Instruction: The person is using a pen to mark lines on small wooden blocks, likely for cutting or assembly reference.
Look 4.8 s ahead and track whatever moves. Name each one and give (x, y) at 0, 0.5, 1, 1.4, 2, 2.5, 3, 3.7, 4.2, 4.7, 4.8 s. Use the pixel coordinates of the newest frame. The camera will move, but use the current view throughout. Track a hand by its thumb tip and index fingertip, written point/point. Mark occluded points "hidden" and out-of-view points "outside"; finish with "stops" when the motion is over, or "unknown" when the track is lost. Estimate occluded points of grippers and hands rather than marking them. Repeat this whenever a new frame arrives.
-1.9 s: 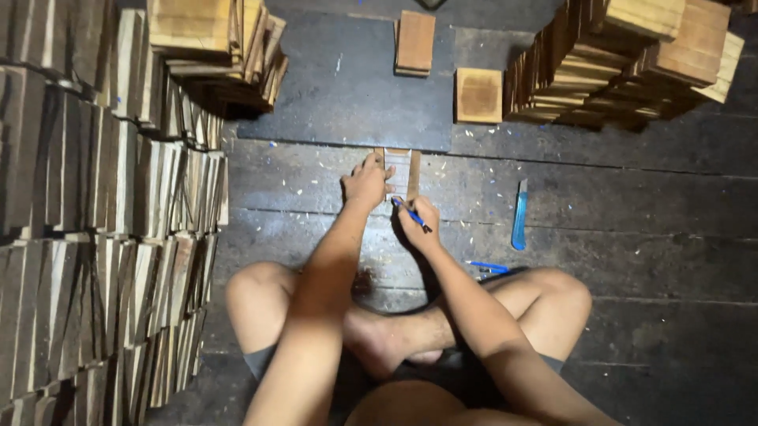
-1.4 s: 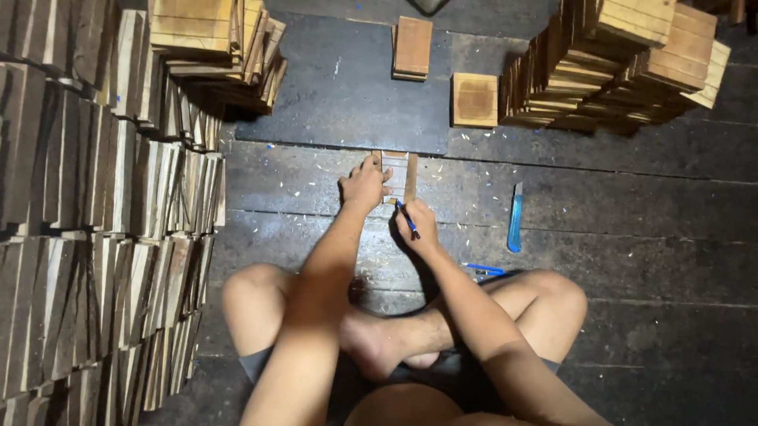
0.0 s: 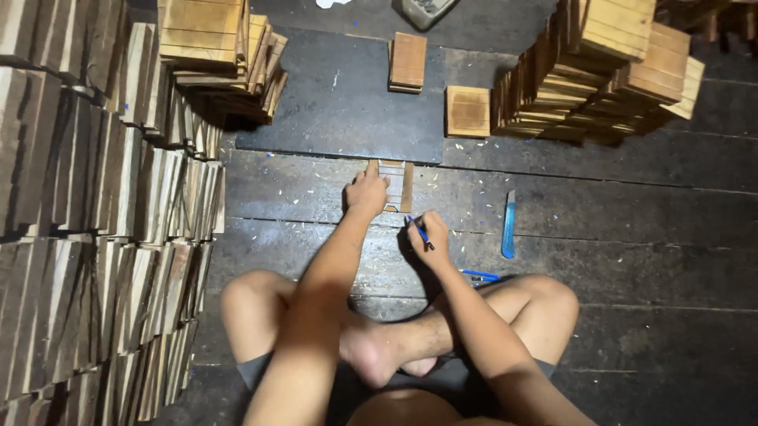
blue pen: (420, 234) (421, 182) (382, 183) (382, 136) (380, 138) (414, 146) (417, 148) (410, 144) (405, 147) (416, 134) (407, 138)
left hand: (389, 195)/(390, 183) (417, 210)/(404, 195) (414, 212)/(417, 214) (407, 212)/(395, 192) (408, 211)/(396, 191) (411, 202)/(411, 189) (408, 202)/(409, 194) stops
right hand: (412, 224)/(420, 229) (408, 185)/(414, 182) (376, 197)/(378, 192) (377, 158)/(378, 152) (373, 154)/(374, 151) (401, 153)/(406, 150) (403, 157)/(409, 154) (405, 154)/(406, 152) (393, 155)/(397, 153) (404, 148)/(408, 144) (401, 152)/(403, 150)

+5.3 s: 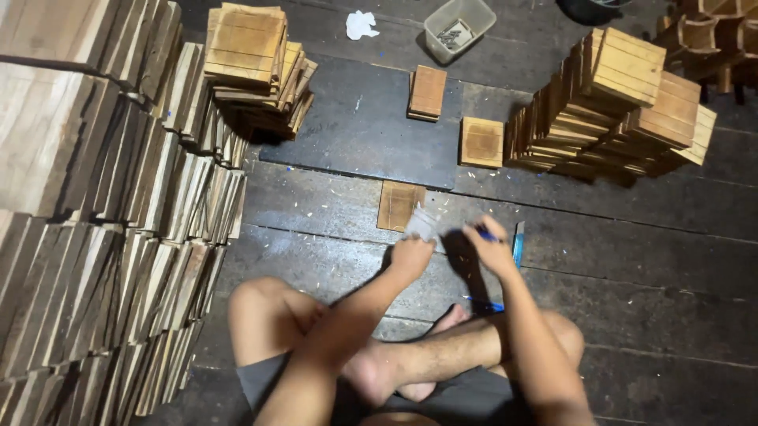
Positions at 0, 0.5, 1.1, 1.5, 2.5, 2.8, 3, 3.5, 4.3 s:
blue pen: (487, 235) (491, 273) (483, 273) (499, 258) (549, 184) (425, 233) (412, 226) (432, 229) (424, 226)
flat gray marking template: (422, 224) (436, 258) (436, 258) (436, 258) (404, 242) (354, 239) (361, 240) (397, 215) (410, 209)
brown square wooden block: (400, 206) (402, 205) (315, 102) (250, 39) (244, 51) stops
yellow square wooden block: (629, 66) (629, 66) (629, 66) (629, 66) (536, 152) (423, 221) (410, 211) stops
left hand: (423, 249)/(429, 247) (425, 230)/(396, 196) (348, 139)/(301, 95) (299, 82)/(249, 29) (414, 258)/(400, 232) (367, 255)/(348, 230) (371, 255)/(355, 230) (407, 228)/(395, 205) (404, 235)/(403, 210)
right hand: (464, 227)/(470, 227) (472, 260)/(473, 257) (468, 264)/(466, 265) (497, 244)/(492, 242) (512, 180)/(559, 168) (397, 241)/(433, 234) (385, 241)/(418, 221) (410, 242)/(425, 214) (415, 235)/(420, 223)

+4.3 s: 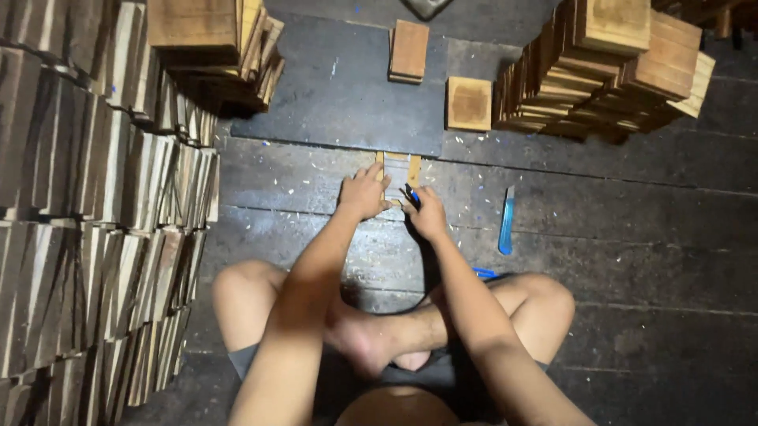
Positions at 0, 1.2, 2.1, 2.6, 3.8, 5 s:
blue pen: (412, 195) (432, 179) (436, 190) (426, 212) (454, 179) (386, 164)
left hand: (391, 206)/(389, 180) (405, 205)/(401, 185) (404, 187)/(400, 191) (401, 196)/(402, 186) (422, 199)/(409, 190) (413, 200)/(400, 187)
right hand: (403, 205)/(408, 192) (423, 175)/(427, 174) (428, 184)/(435, 189) (415, 207)/(426, 213) (441, 176)/(451, 177) (380, 176)/(384, 174)

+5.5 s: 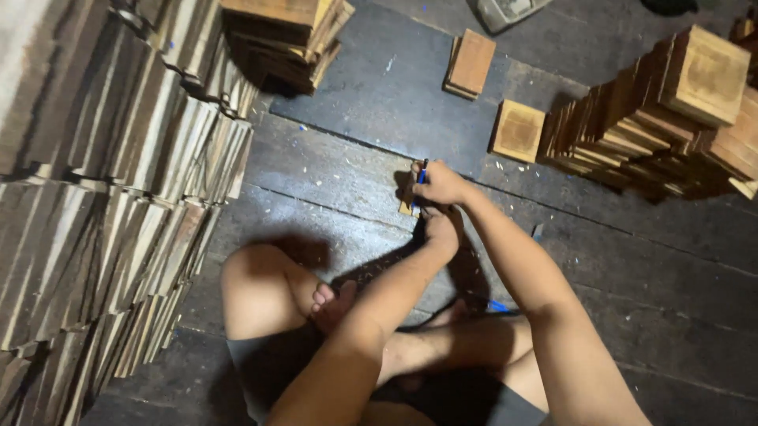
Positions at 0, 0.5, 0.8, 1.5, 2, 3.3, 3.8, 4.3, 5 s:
blue pen: (422, 176) (430, 146) (440, 152) (456, 252) (437, 245) stops
flat gray marking template: (422, 208) (427, 192) (431, 195) stops
left hand: (431, 211)/(423, 196) (438, 218)/(435, 197) (448, 223)/(439, 201) (433, 204)/(409, 177) (429, 207)/(407, 179) stops
right hand: (413, 188)/(417, 183) (419, 158)/(425, 155) (432, 160)/(437, 158) (449, 246)/(453, 250) (432, 236)/(435, 246) (432, 238)/(436, 248) (431, 239)/(435, 251) stops

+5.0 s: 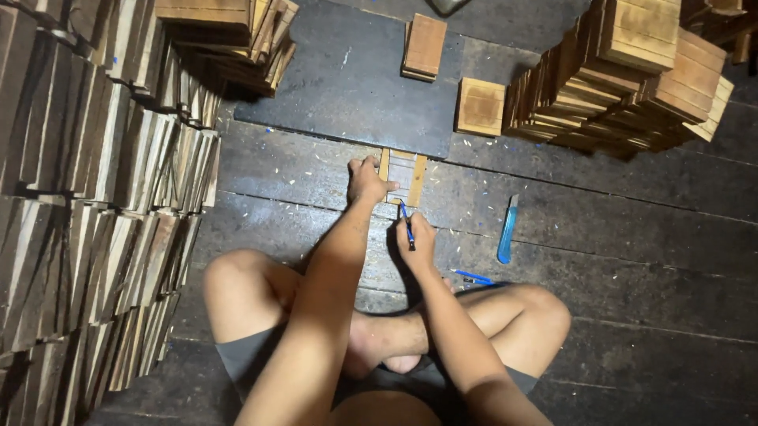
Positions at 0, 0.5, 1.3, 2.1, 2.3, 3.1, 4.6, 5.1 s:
blue pen: (407, 226) (411, 227) (420, 155) (424, 132) (427, 135) (442, 140) (474, 259) (476, 259)
flat gray marking template: (400, 178) (401, 177) (398, 179) (400, 177) (400, 176) (400, 177) (426, 242) (426, 242)
yellow square wooden block: (400, 178) (400, 178) (400, 178) (400, 178) (400, 178) (400, 178) (400, 187) (317, 59)
left hand: (398, 186)/(380, 166) (400, 186)/(380, 163) (397, 188)/(375, 163) (396, 187)/(372, 162) (397, 187)/(374, 162) (399, 187)/(380, 166) (415, 221)/(394, 189) (350, 114)/(302, 74)
right hand: (403, 220)/(409, 233) (406, 221)/(410, 229) (408, 159)/(413, 158) (416, 145)/(417, 143) (417, 147)/(418, 145) (424, 150)/(427, 152) (460, 249)/(462, 251) (459, 250)/(463, 259)

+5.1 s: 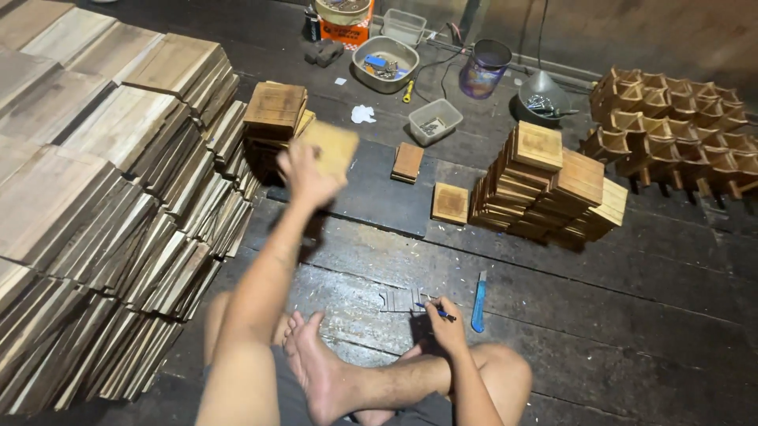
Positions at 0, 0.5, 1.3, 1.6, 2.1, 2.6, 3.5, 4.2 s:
blue pen: (442, 311) (440, 310) (531, 174) (545, 148) (542, 167) (398, 266) (407, 284) (402, 272)
flat gray marking template: (402, 299) (402, 299) (402, 299) (402, 299) (402, 299) (398, 298) (393, 296) (392, 284)
yellow square wooden block: (328, 150) (276, 95) stops
yellow wooden block with dark center: (539, 144) (539, 144) (539, 144) (539, 140) (530, 149) (401, 249) (394, 251) (394, 251)
left hand: (344, 179)/(317, 154) (318, 144)/(290, 111) (364, 284)/(358, 270) (364, 283)/(358, 269) (366, 284)/(360, 270) (368, 285)/(364, 272) stops
right hand: (427, 302)/(432, 312) (426, 300)/(433, 313) (512, 168)/(524, 174) (519, 144)/(550, 157) (510, 170)/(540, 166) (380, 265)/(409, 258) (383, 302)/(408, 277) (407, 284)/(396, 263)

